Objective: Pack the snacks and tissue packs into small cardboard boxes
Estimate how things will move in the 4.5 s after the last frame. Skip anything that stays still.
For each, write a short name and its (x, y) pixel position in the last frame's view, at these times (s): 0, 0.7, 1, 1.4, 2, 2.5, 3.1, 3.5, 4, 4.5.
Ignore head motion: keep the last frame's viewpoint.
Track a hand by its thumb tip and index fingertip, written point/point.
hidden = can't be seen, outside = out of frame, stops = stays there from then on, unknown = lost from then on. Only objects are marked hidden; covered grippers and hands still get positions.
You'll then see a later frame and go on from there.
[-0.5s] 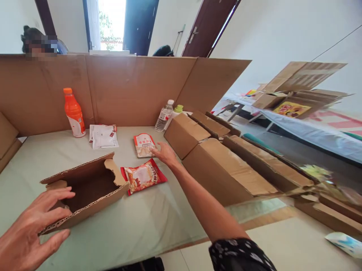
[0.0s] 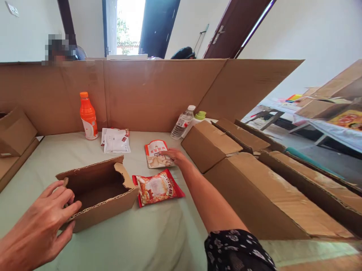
red and white snack pouch: (158, 154) (134, 132) (34, 205) (139, 129) (91, 205) (100, 191) (100, 191) (100, 191) (106, 186) hidden
white flat packet: (117, 141) (117, 141) (117, 141) (117, 141) (117, 141) (117, 141) (118, 145) (127, 121) (119, 135) (129, 142)
small open cardboard box: (99, 194) (70, 227) (70, 227) (70, 227) (93, 201) (103, 193) (106, 185) (106, 189) stops
left hand: (72, 219)/(84, 212) outside/(55, 202) (42, 241)/(46, 227) (70, 222)/(60, 186) (55, 225)/(61, 233) (80, 222)/(84, 214) (76, 212)/(94, 202) (84, 213)/(94, 197) (100, 195)/(99, 190) unknown
right hand: (158, 147)/(160, 150) (136, 182)/(156, 151) outside/(77, 193) (112, 178)/(113, 168) (98, 207)/(103, 201) (116, 147)/(112, 151) (120, 148)/(119, 142) (131, 130)/(134, 128) (129, 143)/(134, 142) (138, 149)/(143, 152)

